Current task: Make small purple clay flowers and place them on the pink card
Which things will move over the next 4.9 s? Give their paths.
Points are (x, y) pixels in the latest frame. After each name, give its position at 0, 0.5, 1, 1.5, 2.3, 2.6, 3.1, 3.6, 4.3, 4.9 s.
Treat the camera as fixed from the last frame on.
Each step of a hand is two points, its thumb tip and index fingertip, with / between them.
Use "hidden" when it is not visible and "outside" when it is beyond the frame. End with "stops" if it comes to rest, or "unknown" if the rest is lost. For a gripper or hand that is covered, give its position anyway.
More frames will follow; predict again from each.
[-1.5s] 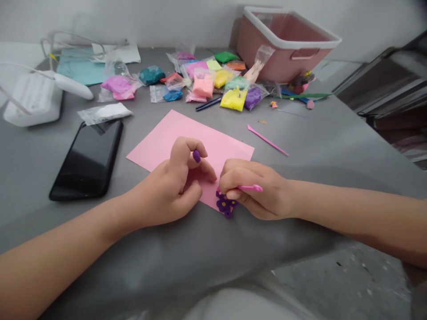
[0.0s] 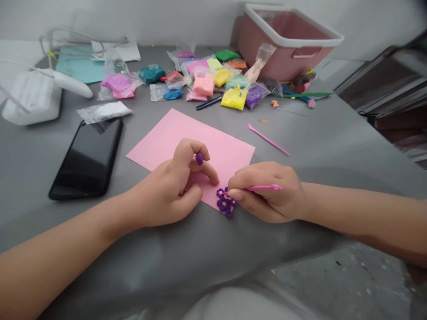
pink plastic clay knife: (259, 188) (269, 176) (252, 173) (251, 174) (250, 175) (258, 174) (252, 176) (250, 178) (301, 117) (259, 124)
pink card with clay flowers: (191, 157) (191, 157) (191, 157) (191, 157) (191, 157) (191, 157) (191, 157) (191, 157) (191, 157) (203, 155)
small purple clay lump: (199, 158) (199, 158) (199, 159) (199, 158) (199, 158) (199, 158) (199, 158) (199, 158) (197, 159) (179, 146)
left hand: (192, 189)/(208, 168) (192, 190)/(208, 167) (190, 189)/(207, 168) (190, 189)/(208, 167) (189, 189)/(208, 167) (190, 188)/(208, 167) (191, 188)/(207, 167) (192, 189)/(208, 167) (190, 189)/(206, 168) (192, 175)/(191, 154)
right hand: (230, 194)/(233, 202) (238, 189)/(239, 197) (223, 192)/(232, 192) (222, 191)/(230, 193) (222, 194)/(231, 198) (229, 190)/(234, 195) (225, 190)/(232, 195) (224, 192)/(233, 199) (301, 106)/(270, 130) (253, 133)/(252, 127)

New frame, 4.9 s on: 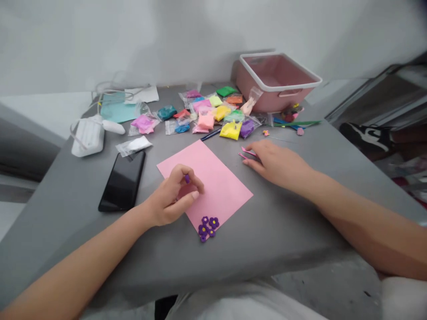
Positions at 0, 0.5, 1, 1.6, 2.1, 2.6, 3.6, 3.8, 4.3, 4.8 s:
pink plastic clay knife: (252, 154) (255, 151) (257, 151) (267, 157) stops
thin pink pointed sculpting tool: (244, 157) (244, 157) (254, 150) (262, 142) (223, 177) (215, 197) (219, 211) stops
pink card with clay flowers: (204, 184) (204, 186) (209, 186) (212, 191) (212, 194) (206, 190) stops
small purple clay lump: (187, 179) (188, 179) (192, 178) (192, 180) (190, 174) (190, 170) (192, 173) stops
left hand: (196, 199)/(195, 185) (200, 205)/(195, 179) (197, 205)/(198, 179) (199, 209)/(205, 173) (200, 196)/(196, 175) (199, 196)/(195, 174) (200, 198)/(198, 175) stops
right hand: (246, 162)/(247, 155) (260, 150)/(255, 150) (261, 153)/(256, 154) (262, 148)/(254, 141) (217, 173)/(219, 179) (208, 209)/(212, 204) (214, 220)/(215, 224) stops

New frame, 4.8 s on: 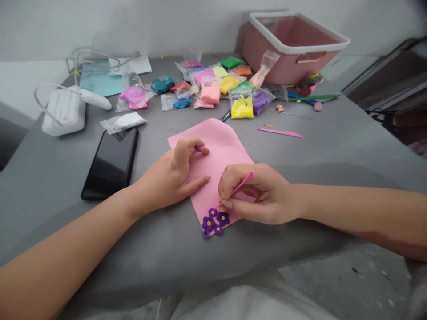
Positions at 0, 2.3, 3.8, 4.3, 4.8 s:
thin pink pointed sculpting tool: (235, 191) hidden (257, 125) stops
small purple clay lump: (198, 148) (181, 141) hidden hidden hidden
left hand: (206, 179)/(206, 149) (189, 132)/(193, 142) (199, 145)/(200, 149) (198, 147)/(201, 149) (203, 147)/(202, 148)
right hand: (228, 202)/(230, 205) (223, 108)/(210, 108) unknown

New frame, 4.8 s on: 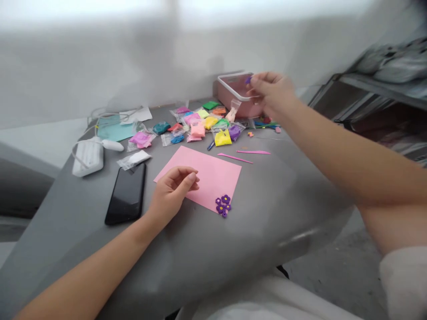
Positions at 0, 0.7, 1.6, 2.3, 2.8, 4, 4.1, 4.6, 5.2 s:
small purple clay lump: hidden (204, 186) (206, 182) (215, 174) (208, 185) (207, 186) (207, 186) (209, 188) (204, 187)
purple clay scrap: (248, 81) (208, 186) hidden hidden hidden hidden hidden hidden hidden
left hand: (196, 173)/(196, 173) (212, 189)/(211, 186) (203, 184)/(211, 179) (200, 177)/(202, 184) (206, 184)/(209, 182) (210, 185)/(209, 191) (208, 184)/(211, 189) (208, 184)/(215, 185) (208, 187)/(210, 190)
right hand: (252, 76)/(243, 87) (212, 186)/(205, 187) (220, 180)/(211, 183) (222, 173)/(215, 173) (211, 191)/(208, 176) (217, 181)/(212, 186) (218, 180)/(210, 183) (215, 190)/(206, 186) (221, 188)/(206, 156)

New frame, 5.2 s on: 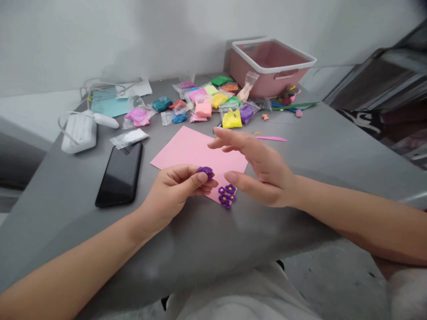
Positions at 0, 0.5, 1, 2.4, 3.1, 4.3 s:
small purple clay lump: (206, 173) (199, 173) (199, 174) hidden hidden (216, 176)
left hand: (211, 174)/(213, 177) (201, 160)/(203, 173) (208, 170)/(206, 176) (206, 165)/(209, 163) (218, 182)/(218, 156) (213, 175)/(210, 165)
right hand: (228, 176)/(212, 132) (230, 156)/(215, 133) (231, 150)/(218, 134) (225, 156)/(222, 156) (224, 183)/(217, 182) (224, 179)/(221, 180)

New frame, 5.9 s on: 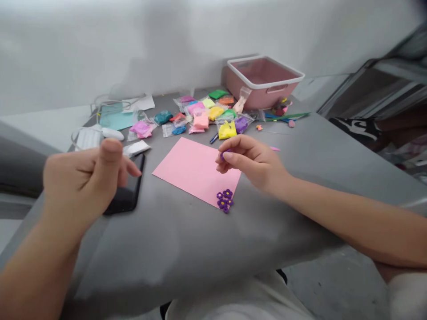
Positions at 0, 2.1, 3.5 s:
black smartphone: (127, 187) hidden (133, 166)
right hand: (222, 156)/(221, 154) (216, 157)/(216, 159) (215, 195)/(208, 194)

